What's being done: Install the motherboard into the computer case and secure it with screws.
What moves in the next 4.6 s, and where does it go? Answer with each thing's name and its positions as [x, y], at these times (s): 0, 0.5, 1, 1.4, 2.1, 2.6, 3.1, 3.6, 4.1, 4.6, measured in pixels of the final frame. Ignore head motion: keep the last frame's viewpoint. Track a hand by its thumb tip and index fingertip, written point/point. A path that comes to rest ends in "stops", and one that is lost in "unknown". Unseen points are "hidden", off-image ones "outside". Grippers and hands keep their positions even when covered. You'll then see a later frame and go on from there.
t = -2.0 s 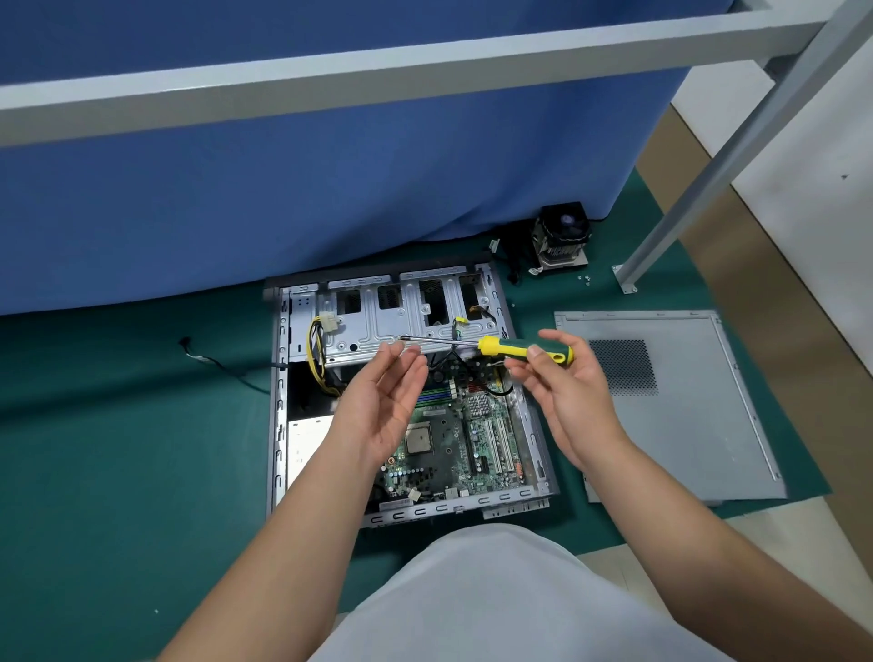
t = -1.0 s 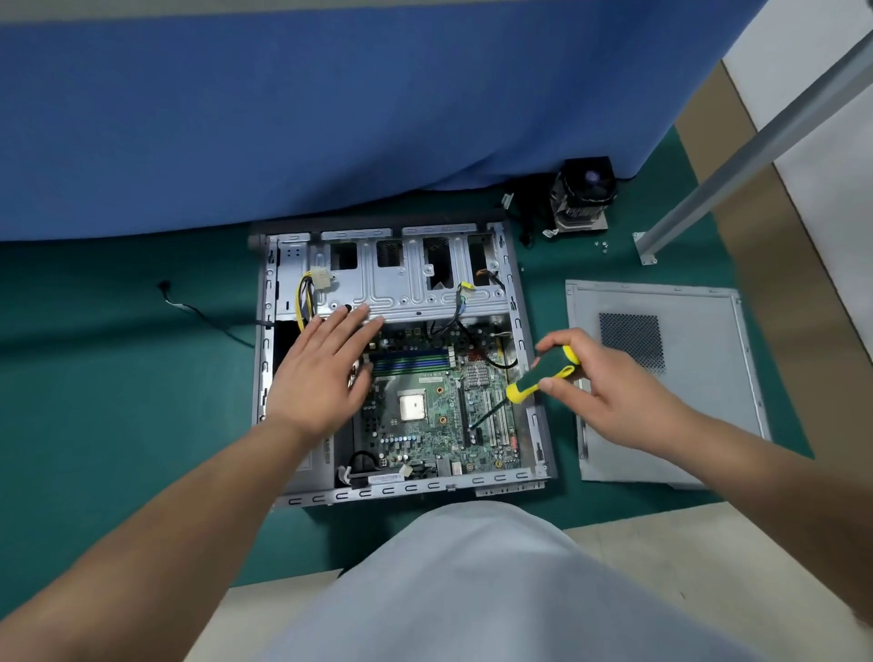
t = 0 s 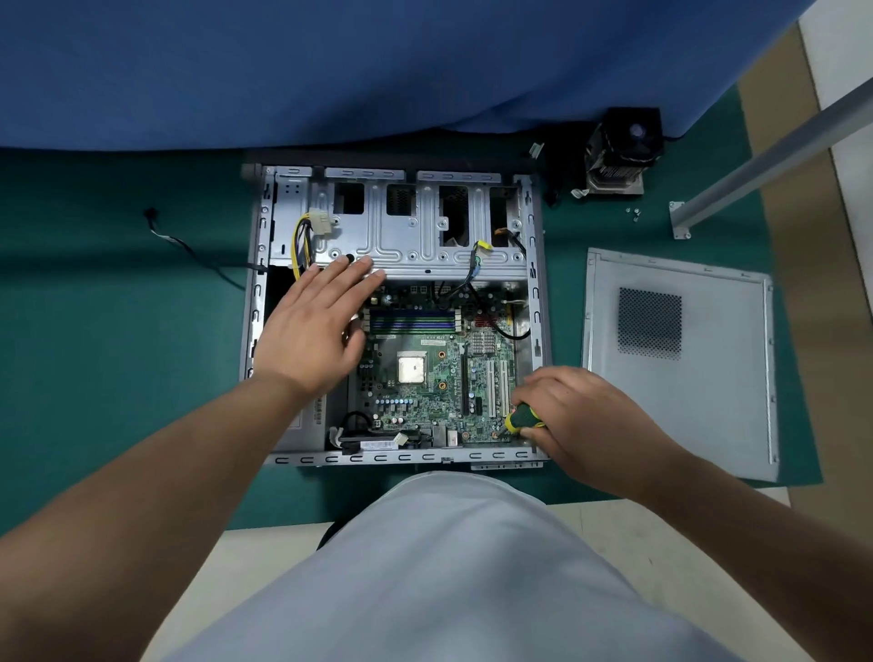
green and yellow screwdriver: [516, 423] [515, 428] [514, 429] [514, 432] [515, 439] [517, 436] [520, 433] [515, 437] [515, 438] [527, 408]
right hand: [528, 437]/[520, 403] [516, 444]/[531, 418] [515, 436]/[543, 429] [516, 439]/[547, 434] [524, 449]/[538, 443] [509, 435]/[529, 424] [503, 438]/[539, 421] [544, 454]/[544, 436] [542, 451]/[541, 437] [517, 429]/[538, 417]

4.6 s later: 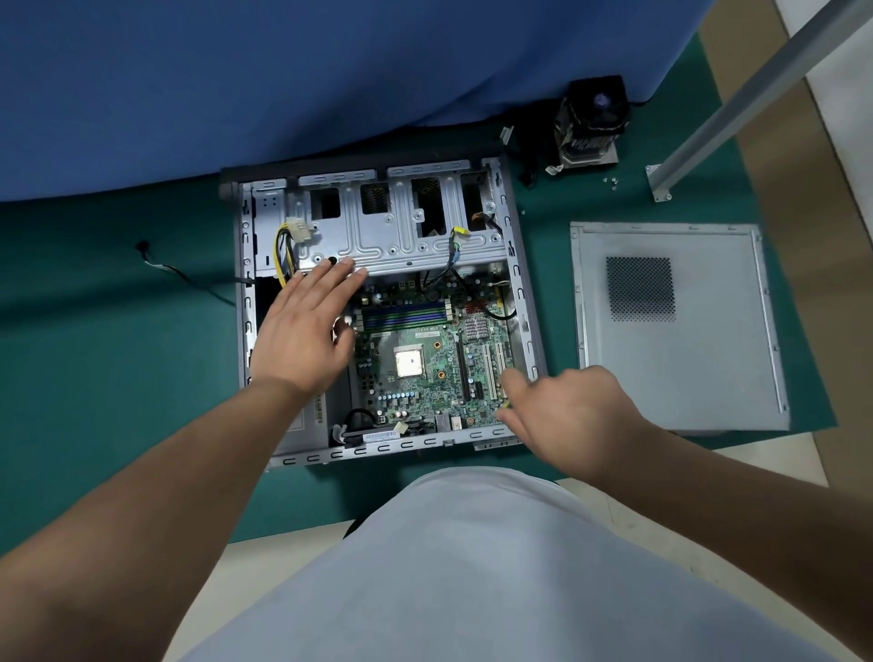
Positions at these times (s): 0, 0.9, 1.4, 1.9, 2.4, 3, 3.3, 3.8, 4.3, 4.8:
green and yellow screwdriver: [518, 381] [534, 310] [572, 286] [566, 209] [535, 208] [559, 207] [541, 232] [453, 299] [417, 284] [410, 209]
small silver screw: [522, 212] [522, 212] [522, 212] [522, 212] hidden hidden hidden [413, 330] [384, 312] [362, 295]
left hand: [343, 326]/[355, 266] [441, 307]/[445, 318] [571, 251]/[562, 273] [406, 222]/[393, 181] [399, 229]/[390, 187] [403, 225]/[393, 188] [419, 241]/[415, 212] [404, 330]/[414, 324] [376, 320]/[379, 318] [351, 304]/[356, 296]
right hand: [511, 403]/[529, 389] [571, 347]/[575, 324] [553, 295]/[552, 309] [544, 210]/[546, 224] [526, 213]/[527, 212] [539, 216]/[534, 214] [501, 246]/[501, 242] [409, 330]/[420, 315] [385, 307]/[394, 297] [413, 218]/[410, 199]

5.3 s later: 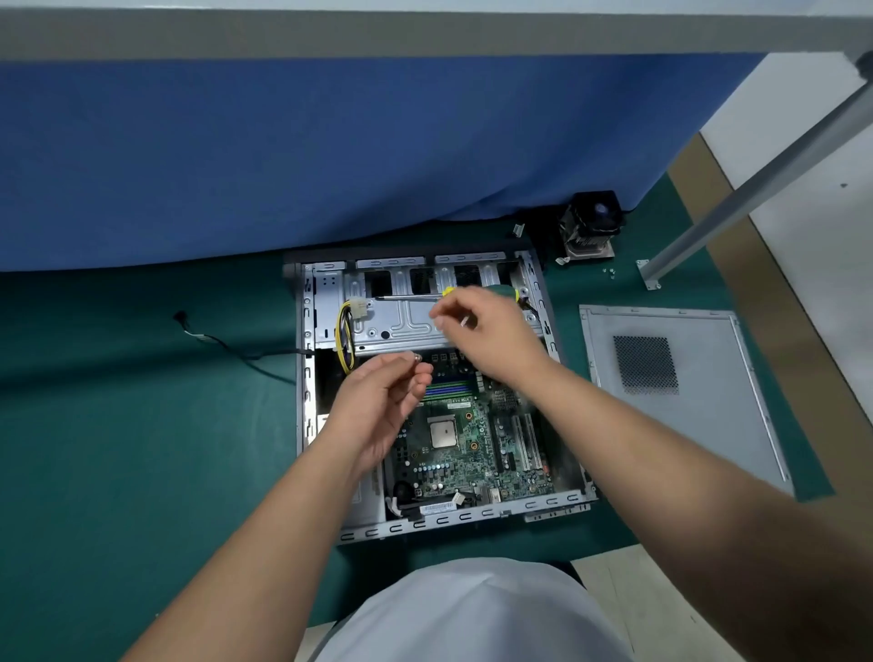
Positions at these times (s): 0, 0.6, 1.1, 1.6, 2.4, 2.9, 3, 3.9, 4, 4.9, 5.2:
small silver screw: [417, 358] [421, 390] [408, 393] hidden hidden hidden hidden hidden hidden hidden hidden
left hand: [413, 363]/[417, 361] [424, 384]/[430, 388] [364, 372]/[363, 336] [357, 373]/[365, 334] [356, 370]/[367, 332] [355, 370]/[368, 333] [354, 370]/[367, 333] [356, 374]/[367, 334] stops
right hand: [442, 319]/[435, 313] [430, 390]/[426, 382] [413, 389]/[410, 387] [398, 360]/[401, 349] [394, 364]/[391, 362] [393, 361]/[389, 357] stops

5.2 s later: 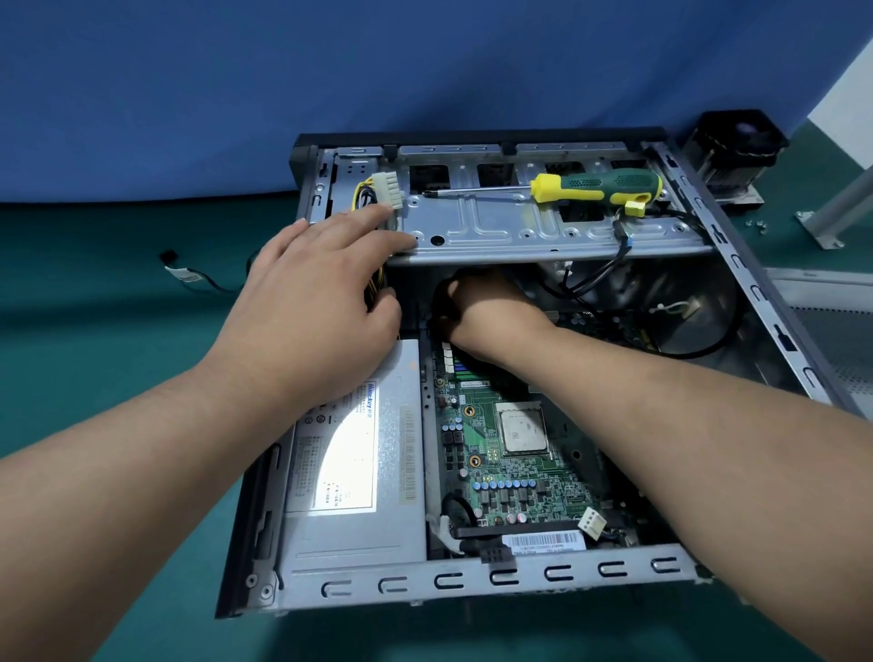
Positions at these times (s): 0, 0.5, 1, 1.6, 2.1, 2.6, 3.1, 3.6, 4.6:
green and yellow screwdriver: [546, 188] [546, 188] [546, 188] [546, 188] [546, 188] [546, 188] [547, 186] [521, 245] [501, 251]
left hand: [386, 288]/[410, 232] [385, 288]/[410, 234] [383, 290]/[412, 234] [382, 291]/[411, 234] [381, 293]/[410, 235] [379, 297]/[410, 233] [378, 294]/[411, 229] [415, 271]/[419, 233] [385, 276]/[397, 223]
right hand: [440, 322]/[444, 313] [439, 321]/[440, 309] [440, 320]/[441, 308] [444, 320]/[443, 308] [444, 317]/[445, 308] [489, 272]/[473, 274] [561, 193]/[556, 168] [540, 247]/[513, 220] [504, 230]/[528, 159]

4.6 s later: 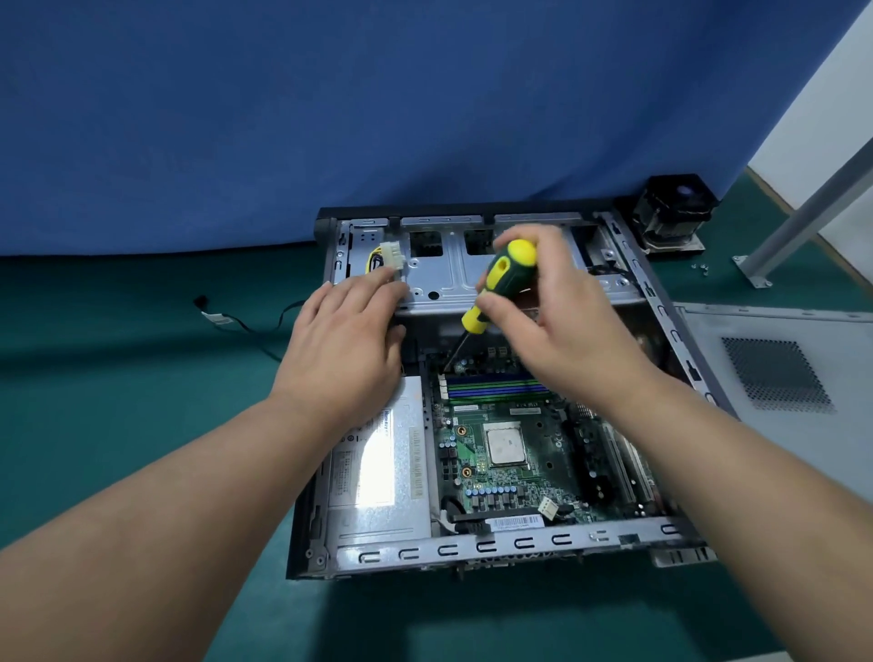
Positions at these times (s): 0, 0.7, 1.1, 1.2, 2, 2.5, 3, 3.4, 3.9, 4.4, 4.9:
green and yellow screwdriver: [480, 314] [469, 327] [463, 332] stops
right hand: [482, 299]/[497, 250] [478, 332]/[481, 299] [473, 336]/[476, 305] [473, 337]/[475, 306] [468, 342]/[470, 310] [466, 314]/[478, 292] [466, 310]/[461, 279] [468, 319]/[457, 282] [466, 317]/[460, 276] [463, 312]/[461, 285] [471, 325]/[447, 279]

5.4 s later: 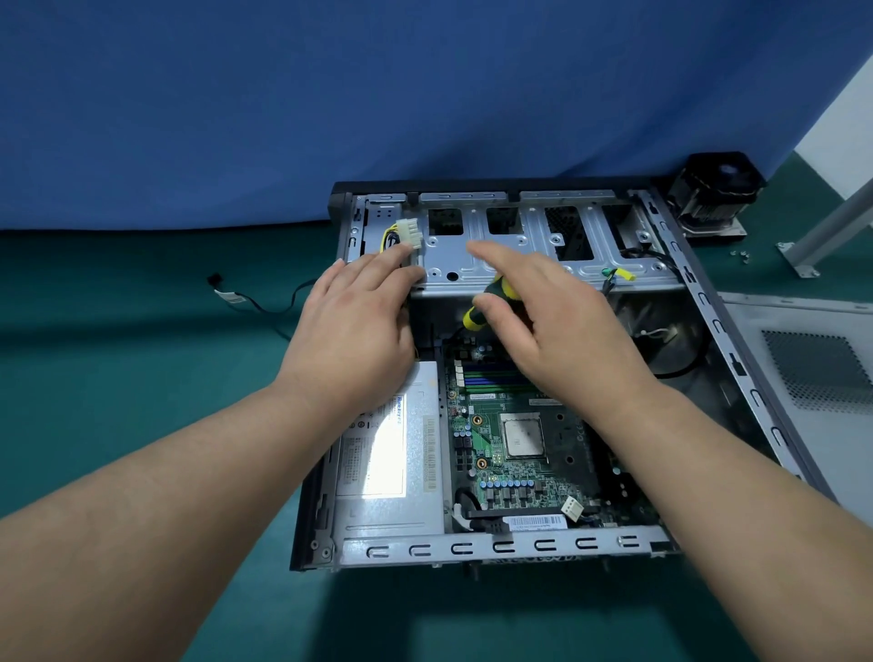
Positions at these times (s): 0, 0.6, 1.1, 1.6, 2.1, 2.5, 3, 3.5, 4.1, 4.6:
green and yellow screwdriver: [476, 317] [480, 319] [475, 318] [486, 313] [605, 351] [622, 347] [644, 346] [685, 305] [756, 330] [713, 371]
left hand: [397, 311]/[419, 265] [395, 314]/[418, 266] [396, 314]/[417, 266] [393, 319]/[418, 267] [390, 325]/[415, 270] [396, 325]/[415, 272] [479, 354]/[492, 322] [661, 229]/[679, 251] [548, 262]/[529, 220] [546, 262]/[524, 222]
right hand: [487, 296]/[475, 246] [491, 308]/[477, 256] [482, 304]/[478, 262] [496, 304]/[501, 263] [655, 295]/[656, 294] [663, 277]/[660, 295] [722, 282]/[710, 295] [716, 342]/[696, 340] [739, 347]/[781, 360] [709, 377]/[731, 381]

